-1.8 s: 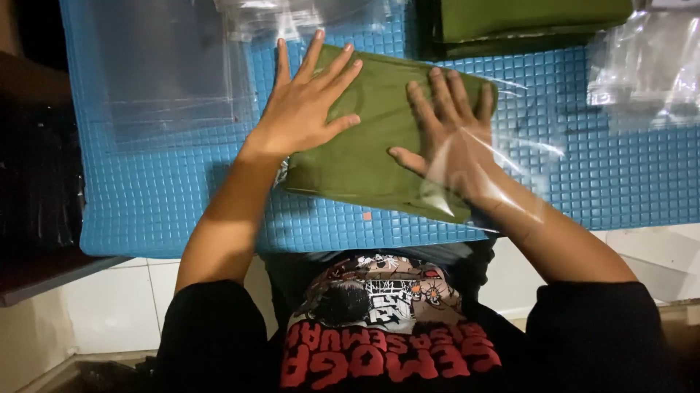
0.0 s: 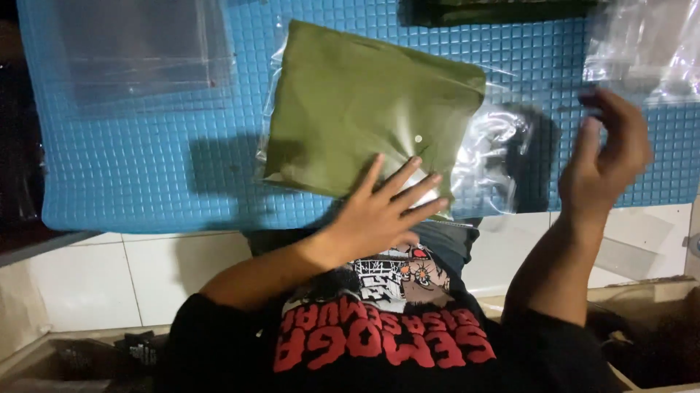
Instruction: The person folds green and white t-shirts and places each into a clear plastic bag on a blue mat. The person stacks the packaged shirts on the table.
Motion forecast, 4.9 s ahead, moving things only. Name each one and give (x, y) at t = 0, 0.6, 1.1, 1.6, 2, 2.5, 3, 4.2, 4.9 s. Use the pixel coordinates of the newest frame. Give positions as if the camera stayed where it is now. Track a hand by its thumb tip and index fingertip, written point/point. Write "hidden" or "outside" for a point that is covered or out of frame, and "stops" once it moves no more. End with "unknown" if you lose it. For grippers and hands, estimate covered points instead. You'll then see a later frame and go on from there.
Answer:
green t-shirt in clear plastic bag: (372, 111) (329, 95) (348, 119) outside (327, 99) (327, 104) (398, 145) hidden outside
left hand: (419, 241)/(448, 194) (319, 221)/(329, 215) (252, 234)/(259, 226) (4, 116)/outside (297, 269)/(295, 235) (303, 185)/(278, 194) (371, 233)/(360, 194) unknown
right hand: (586, 117)/(588, 94) (429, 158)/(439, 129) (496, 145)/(491, 139) outside (433, 186)/(422, 148) (398, 131)/(410, 115) (493, 175)/(494, 160) unknown

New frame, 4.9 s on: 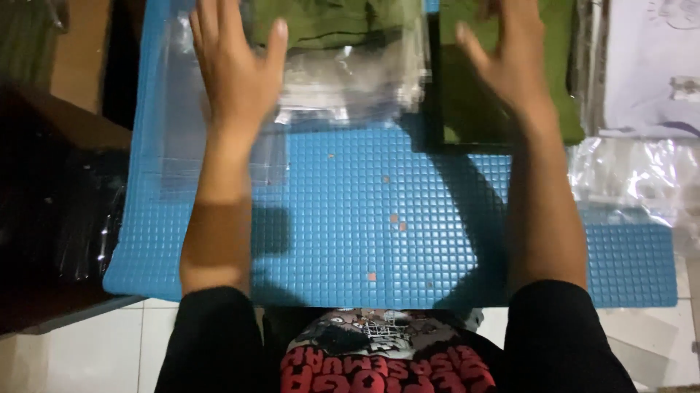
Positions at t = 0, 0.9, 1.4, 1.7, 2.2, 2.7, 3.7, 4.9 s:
folded green t-shirt: (505, 66) (491, 103) (376, 218) (359, 223) (387, 234) (384, 236) (390, 203) (385, 189)
left hand: (282, 26)/outside (374, 156)/(405, 149) (339, 251)/(324, 211) (311, 235)/(308, 197) (362, 195)/(381, 173) (345, 169)/(331, 158) (306, 177)/(290, 155) (351, 235)/(355, 214)

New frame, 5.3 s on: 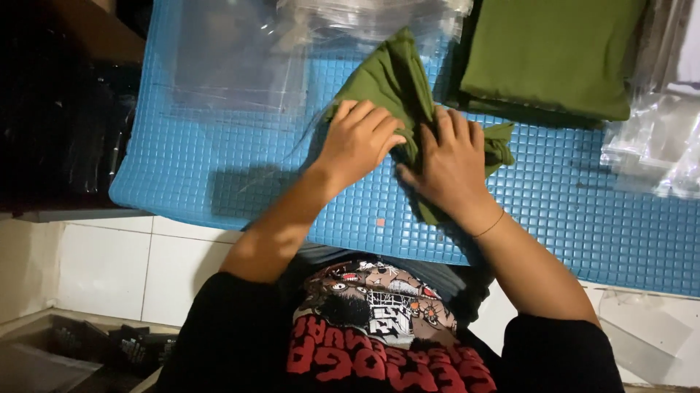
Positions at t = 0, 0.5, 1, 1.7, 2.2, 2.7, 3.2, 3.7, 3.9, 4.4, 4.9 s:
folded green t-shirt: (410, 120) (422, 110) (429, 107) (410, 202) (402, 152) (408, 138) (398, 139) (409, 138) (427, 131) (435, 125) (451, 122)
clear plastic bag: (241, 57) (241, 57) (241, 57) (237, 67) (324, 107) (343, 107) (389, 92) (372, 81) (392, 85) (424, 89) (440, 105)
left hand: (406, 137)/(395, 125) (312, 155)/(299, 135) (289, 138)/(291, 136) (273, 134)/(251, 122) (308, 144)/(309, 140) (342, 146)/(355, 126) (379, 245)/(373, 189) (403, 238)/(401, 157) (435, 257)/(445, 180) (471, 279)/(488, 208) (465, 297)/(483, 229)
right hand: (400, 168)/(422, 125) (435, 153)/(442, 126) (439, 145)/(444, 120) (431, 209)/(413, 204) (424, 179)/(422, 169) (415, 167)/(415, 153) (415, 165)/(416, 158) (426, 161)/(421, 158) (415, 163)/(403, 133) (459, 151)/(415, 129) (473, 162)/(441, 140)

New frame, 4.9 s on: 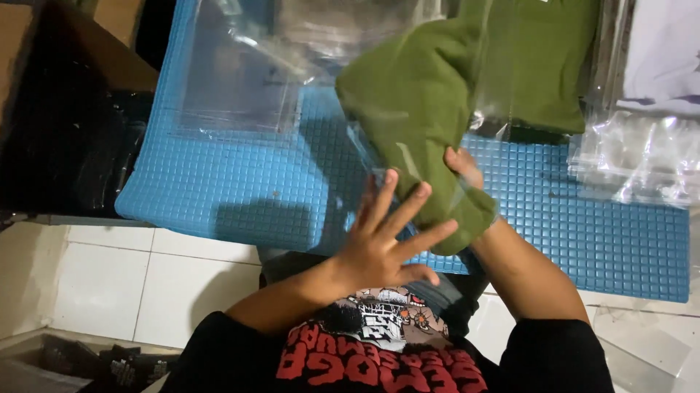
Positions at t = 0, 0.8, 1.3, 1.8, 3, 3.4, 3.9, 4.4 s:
folded green t-shirt: (421, 131) (445, 122) (370, 179) (380, 183) (382, 170) (385, 174) (388, 171) (365, 161)
clear plastic bag: (399, 109) (443, 122) (400, 192) (403, 195) (394, 178) (399, 180) (394, 177) (369, 171)
left hand: (437, 286)/(450, 222) (415, 283)/(430, 222) (311, 110)/(319, 113) (344, 118)/(345, 100) (345, 124)/(355, 103) (350, 130)/(356, 103) (380, 203)/(379, 153) (330, 207)/(303, 214)
right hand: (440, 164)/(415, 148) (447, 164)/(444, 163) (394, 190)/(393, 181) (389, 173)/(380, 153) (345, 214)/(343, 150) (375, 217)/(410, 150) (467, 252)/(456, 220) (433, 200)/(446, 196)

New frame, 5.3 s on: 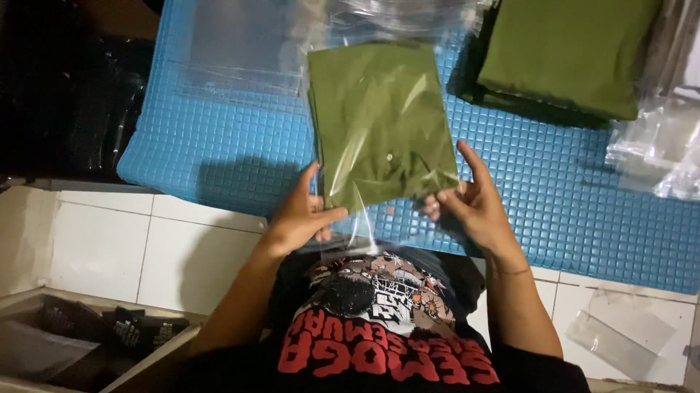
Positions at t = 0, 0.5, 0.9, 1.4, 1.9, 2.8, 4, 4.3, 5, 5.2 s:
folded green t-shirt: (381, 126) (384, 138) (382, 131) (377, 132) (376, 133) (382, 141) outside outside outside hidden
clear plastic bag: (383, 142) (386, 158) (382, 147) (380, 152) (377, 154) (383, 164) outside outside outside outside
folded green t-shirt: (569, 55) (569, 55) (569, 55) (569, 55) (569, 55) (569, 55) (569, 55) (569, 55) (594, 26) (596, 55)
left hand: (343, 211)/(312, 162) (340, 231)/(310, 168) (331, 200)/(294, 151) (304, 199)/(287, 149) (310, 204)/(347, 186) (296, 181)/(306, 162) outside outside (496, 91)/(532, 59) (488, 99)/(528, 86)
right hand: (439, 197)/(461, 142) (441, 231)/(461, 164) (439, 197)/(474, 136) (471, 199)/(468, 158) (442, 198)/(419, 186) (467, 185)/(459, 166) outside outside (581, 81)/(580, 56) (572, 118)/(576, 91)

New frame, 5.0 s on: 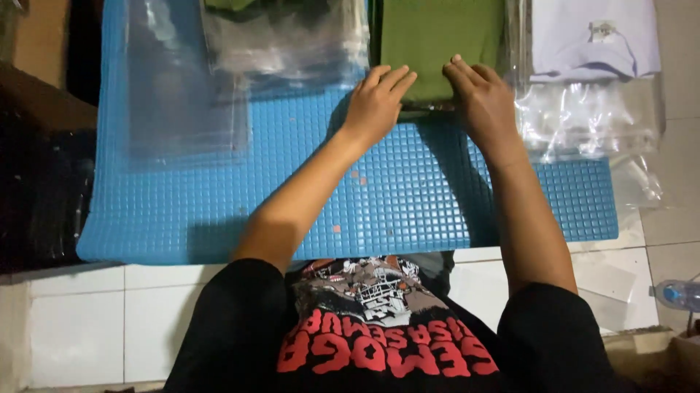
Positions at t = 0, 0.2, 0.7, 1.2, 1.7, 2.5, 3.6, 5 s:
folded green t-shirt: (440, 44) (439, 65) (330, 190) (323, 180) (330, 177) (334, 146) (337, 171) (305, 153)
clear plastic bag: (184, 82) (184, 82) (184, 82) (184, 82) (184, 82) (181, 106) (182, 104) (283, 129)
left hand: (397, 104)/(412, 75) (384, 114)/(408, 97) (247, 181)/(254, 155) (276, 176)/(247, 149) (279, 172)/(281, 139) (197, 144)/(196, 150) (244, 168)/(213, 157) (310, 177)/(314, 146)
right hand: (453, 84)/(445, 65) (452, 114)/(446, 93) (334, 237)/(333, 212) (370, 180)/(390, 167) (373, 158)/(382, 126) (365, 126)/(370, 108) (375, 194)/(356, 173) (336, 196)/(327, 176)

